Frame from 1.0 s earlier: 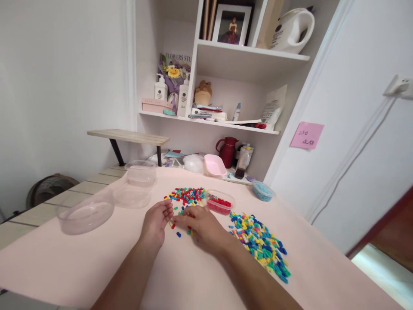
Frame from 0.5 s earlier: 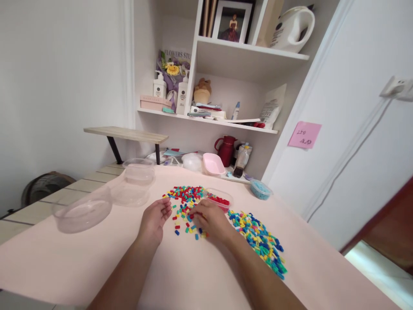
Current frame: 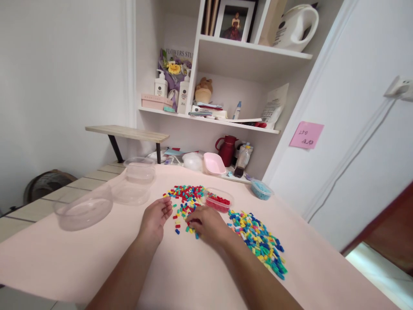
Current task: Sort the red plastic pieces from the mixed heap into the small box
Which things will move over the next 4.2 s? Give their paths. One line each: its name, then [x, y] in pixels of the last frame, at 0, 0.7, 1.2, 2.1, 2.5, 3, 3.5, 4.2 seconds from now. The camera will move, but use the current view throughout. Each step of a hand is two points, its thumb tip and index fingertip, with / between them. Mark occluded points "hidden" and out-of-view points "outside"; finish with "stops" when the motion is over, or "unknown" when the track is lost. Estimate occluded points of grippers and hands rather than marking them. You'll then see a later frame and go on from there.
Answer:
small red plastic piece: [188, 224] [222, 189] hidden hidden hidden hidden hidden hidden
small red plastic piece: [177, 226] [177, 226] [177, 226] [187, 221] [186, 225] hidden hidden hidden
small red plastic piece: [175, 217] [175, 217] [175, 217] [185, 218] [186, 223] hidden hidden hidden
right hand: [192, 225]/[187, 226] [223, 191]/[220, 190] [217, 195]/[211, 194] [192, 221]/[183, 221] [190, 223]/[185, 226] [225, 188]/[225, 182] [200, 213]/[190, 213] [203, 219]/[198, 222]

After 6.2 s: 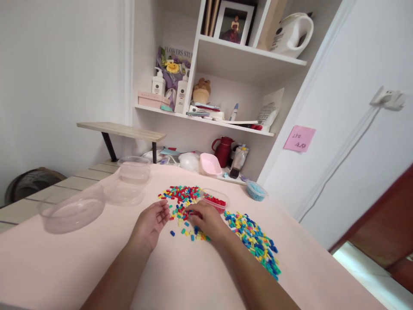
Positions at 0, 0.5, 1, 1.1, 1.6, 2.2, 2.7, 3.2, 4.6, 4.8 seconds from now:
left hand: [164, 210]/[166, 202] [164, 209]/[165, 203] [162, 209]/[163, 203] [162, 209]/[163, 202] [163, 207]/[163, 202] [162, 206]/[163, 200] [161, 206]/[162, 200] [161, 204]/[162, 199] [166, 201]/[169, 196] [166, 201]/[169, 194]

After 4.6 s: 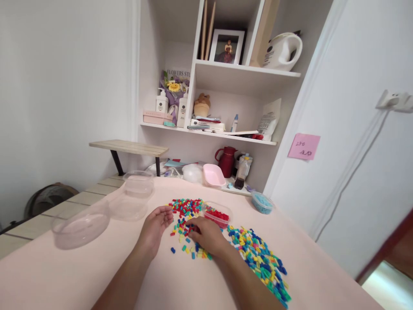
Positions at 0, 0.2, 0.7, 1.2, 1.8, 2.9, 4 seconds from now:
left hand: [168, 215]/[170, 210] [167, 215]/[170, 208] [151, 230]/[162, 218] [151, 244]/[164, 228] [152, 243]/[165, 228] [153, 240]/[165, 228] [153, 236]/[164, 227]
right hand: [190, 235]/[185, 225] [189, 235]/[185, 225] [194, 227]/[185, 226] [198, 230]/[190, 230] [201, 230]/[195, 232] [222, 206]/[219, 207] [209, 211]/[201, 207]

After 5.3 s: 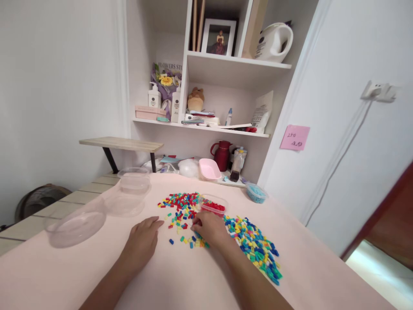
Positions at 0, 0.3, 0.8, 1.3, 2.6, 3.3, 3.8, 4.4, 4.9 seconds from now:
right hand: [194, 228]/[194, 227] [199, 221]/[194, 223] [217, 197]/[214, 200] [195, 218]/[189, 219] [217, 198]/[214, 191] [188, 229]/[185, 230] [214, 200]/[211, 201] [215, 200]/[210, 198] [208, 218]/[204, 223]

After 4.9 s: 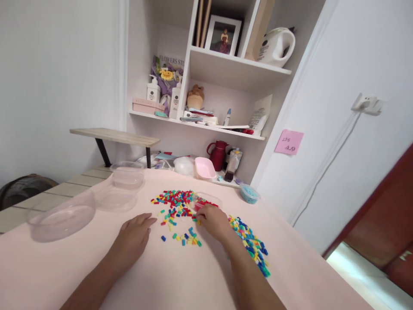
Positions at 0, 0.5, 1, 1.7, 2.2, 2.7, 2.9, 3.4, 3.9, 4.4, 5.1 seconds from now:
small red plastic piece: hidden [196, 216] [193, 217] [194, 211] [214, 194] hidden hidden hidden hidden hidden hidden
right hand: [202, 217]/[197, 221] [201, 218]/[196, 222] [200, 220]/[193, 220] [199, 211]/[194, 212] [216, 196]/[213, 193] [193, 217]/[189, 212] [194, 221]/[190, 217] [196, 220]/[188, 219] [197, 225]/[191, 225] [213, 196]/[211, 196] [188, 217]/[180, 210]

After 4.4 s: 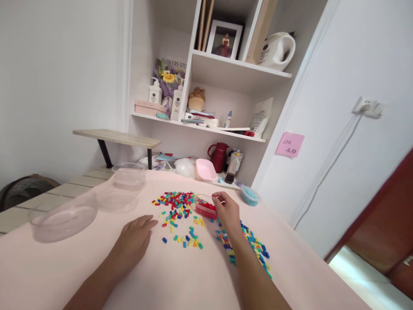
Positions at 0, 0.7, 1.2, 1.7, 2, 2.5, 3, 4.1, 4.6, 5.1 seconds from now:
right hand: [215, 198]/[212, 198] [189, 219]/[181, 211] [191, 219]/[181, 220] [193, 222]/[184, 220] [190, 221]/[184, 210] [194, 216]/[187, 209] [195, 223]/[190, 223] [190, 216]/[183, 213] [188, 222]/[182, 219] [192, 226]/[186, 225]

